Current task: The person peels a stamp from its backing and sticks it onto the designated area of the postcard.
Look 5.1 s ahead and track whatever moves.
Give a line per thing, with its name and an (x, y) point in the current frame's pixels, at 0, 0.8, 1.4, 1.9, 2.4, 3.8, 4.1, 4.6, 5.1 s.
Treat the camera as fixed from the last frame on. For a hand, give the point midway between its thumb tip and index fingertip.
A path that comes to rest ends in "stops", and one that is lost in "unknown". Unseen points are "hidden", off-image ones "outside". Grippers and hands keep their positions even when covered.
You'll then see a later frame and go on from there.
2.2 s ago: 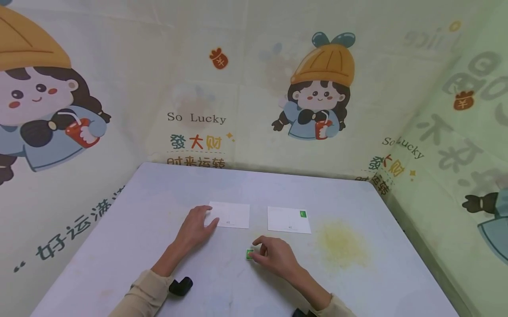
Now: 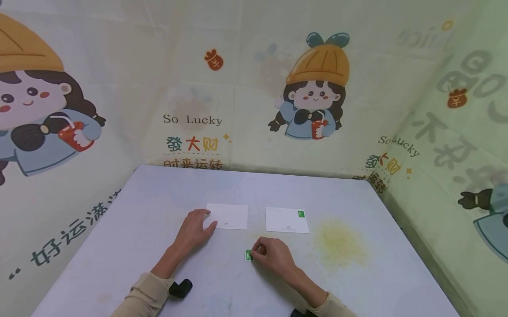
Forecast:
left hand: (210, 221) (216, 226) (229, 243) (243, 256) (249, 257) (247, 257) (246, 256) (247, 259) (246, 264)
right hand: (252, 256) (256, 252) (259, 251) (258, 253) (256, 257) (250, 265) (249, 263) (251, 264) (251, 268)

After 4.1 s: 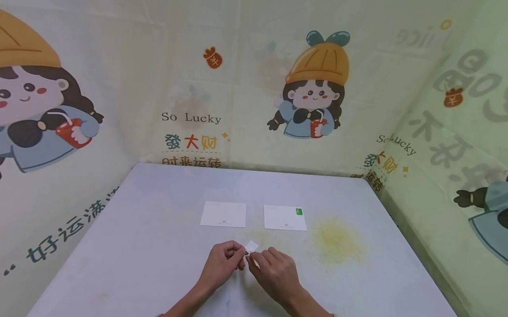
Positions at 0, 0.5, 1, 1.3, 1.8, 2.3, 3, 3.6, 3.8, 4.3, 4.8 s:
green postage stamp: (252, 247) (252, 250) (252, 255) (251, 256) (251, 257) (250, 254) (249, 254) (250, 257) (250, 258) (249, 259) (251, 252)
small glossy white stamp backing: (252, 247) (252, 249) (252, 254) (251, 255) (251, 256) (249, 255) (248, 253) (250, 257) (250, 257) (249, 260) hidden
left hand: (246, 254) (247, 257) (246, 263) (246, 264) (246, 265) (243, 262) (241, 257) (244, 263) (244, 264) (244, 265) (242, 257)
right hand: (249, 261) (251, 262) (251, 266) (251, 267) (254, 264) (261, 260) (256, 262) (251, 270) (251, 270) (253, 267) (255, 256)

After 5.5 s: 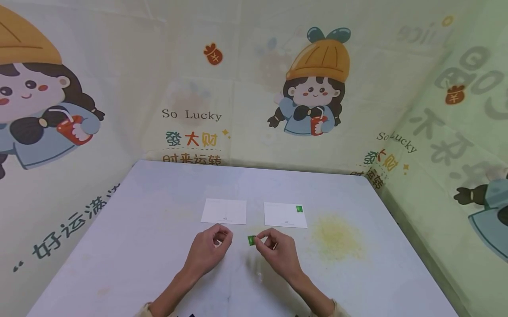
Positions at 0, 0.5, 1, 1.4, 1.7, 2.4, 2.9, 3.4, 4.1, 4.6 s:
green postage stamp: (252, 240) (253, 234) (252, 227) (250, 223) (249, 217) (248, 211) (247, 209) (246, 207) (243, 205) (242, 205)
left hand: (230, 239) (223, 229) (217, 223) (214, 219) (213, 217) (210, 215) stops
right hand: (254, 244) (254, 237) (254, 230) (252, 225) (252, 220) (249, 213) (248, 210) (248, 208) (245, 206) (244, 205)

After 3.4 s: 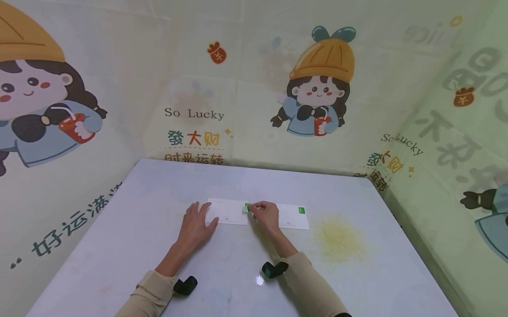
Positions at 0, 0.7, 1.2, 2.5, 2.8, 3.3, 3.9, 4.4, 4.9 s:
right hand: (250, 209) (247, 207) (245, 206) (246, 207) (249, 204) (249, 205) (240, 211) (236, 216) (237, 215)

